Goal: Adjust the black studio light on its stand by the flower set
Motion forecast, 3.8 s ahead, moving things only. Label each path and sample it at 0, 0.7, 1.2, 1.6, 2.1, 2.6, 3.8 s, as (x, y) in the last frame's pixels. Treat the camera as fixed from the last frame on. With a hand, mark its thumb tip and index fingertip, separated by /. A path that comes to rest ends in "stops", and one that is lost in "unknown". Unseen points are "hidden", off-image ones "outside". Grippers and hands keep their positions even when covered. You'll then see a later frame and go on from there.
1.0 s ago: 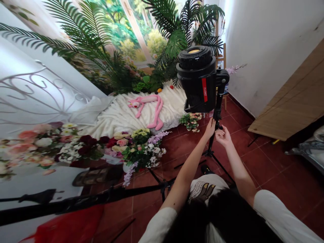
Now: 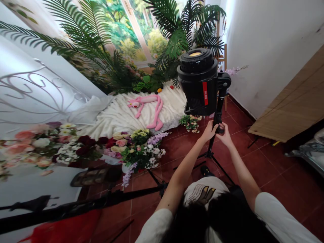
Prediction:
black studio light with red stripe, on stand: (201, 86) (203, 82) (199, 56) (199, 51) stops
left hand: (217, 124)/(217, 123) (219, 119)/(216, 117) (221, 110)/(219, 109) (222, 108)/(220, 106) (221, 108)/(219, 104) (222, 108)/(220, 105) (219, 116)/(219, 118)
right hand: (215, 133)/(220, 124) (214, 131)/(215, 124) (212, 129)/(215, 124) (217, 130)/(221, 131) (224, 127)/(220, 138) (220, 132)/(225, 134) (220, 128)/(219, 136)

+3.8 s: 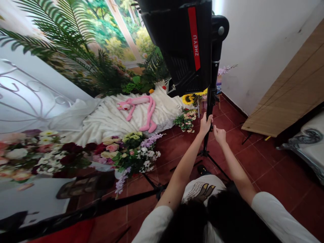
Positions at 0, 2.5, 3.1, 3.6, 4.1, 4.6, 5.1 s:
black studio light with red stripe, on stand: (186, 51) (203, 138) stops
left hand: (211, 114)/(211, 117) (87, 211)/(86, 203) (89, 209)/(92, 201) stops
right hand: (213, 126)/(213, 134) (115, 191)/(121, 189) (92, 192)/(109, 190) (86, 202)/(104, 194) unknown

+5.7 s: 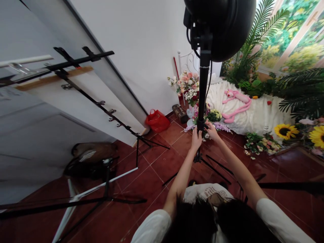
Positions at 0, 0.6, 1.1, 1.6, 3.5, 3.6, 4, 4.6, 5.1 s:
black studio light with round reflector, on stand: (208, 51) (206, 33) (204, 49) (205, 51) (204, 56) (204, 55) (204, 57) (208, 117) (208, 117)
left hand: (200, 130)/(200, 126) (201, 123)/(202, 120) (201, 118)/(203, 116) (201, 119)/(203, 117) (202, 119)/(201, 116) (202, 119)/(200, 115) (202, 124)/(200, 120) (230, 150)/(226, 143) (317, 164)/(317, 159)

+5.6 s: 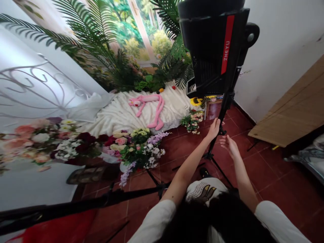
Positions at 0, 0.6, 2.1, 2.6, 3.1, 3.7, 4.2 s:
black studio light with red stripe, on stand: (215, 54) (216, 54) (214, 56) (210, 90) (210, 87) stops
right hand: (226, 135)/(223, 137) (224, 133)/(227, 132) (219, 101)/(224, 92) (215, 115)/(221, 109) (219, 126)/(224, 119) (224, 141)/(220, 138) (232, 134)/(225, 130)

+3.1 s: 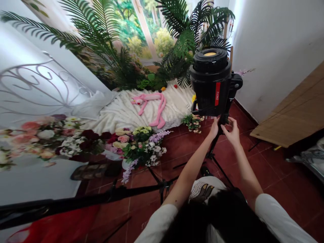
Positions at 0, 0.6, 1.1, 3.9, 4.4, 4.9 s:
black studio light with red stripe, on stand: (214, 85) (213, 85) (213, 85) (215, 135) stops
right hand: (222, 125)/(227, 118) (226, 140)/(222, 137) (235, 133)/(227, 130) (158, 163)/(161, 166) (108, 182)/(121, 184) (114, 183)/(111, 182)

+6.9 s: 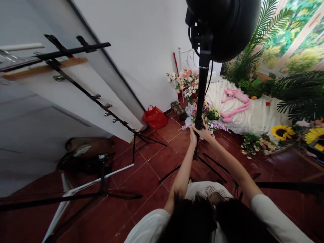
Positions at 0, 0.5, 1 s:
right hand: (191, 126)/(195, 118) (202, 131)/(203, 125) (204, 136)/(203, 128)

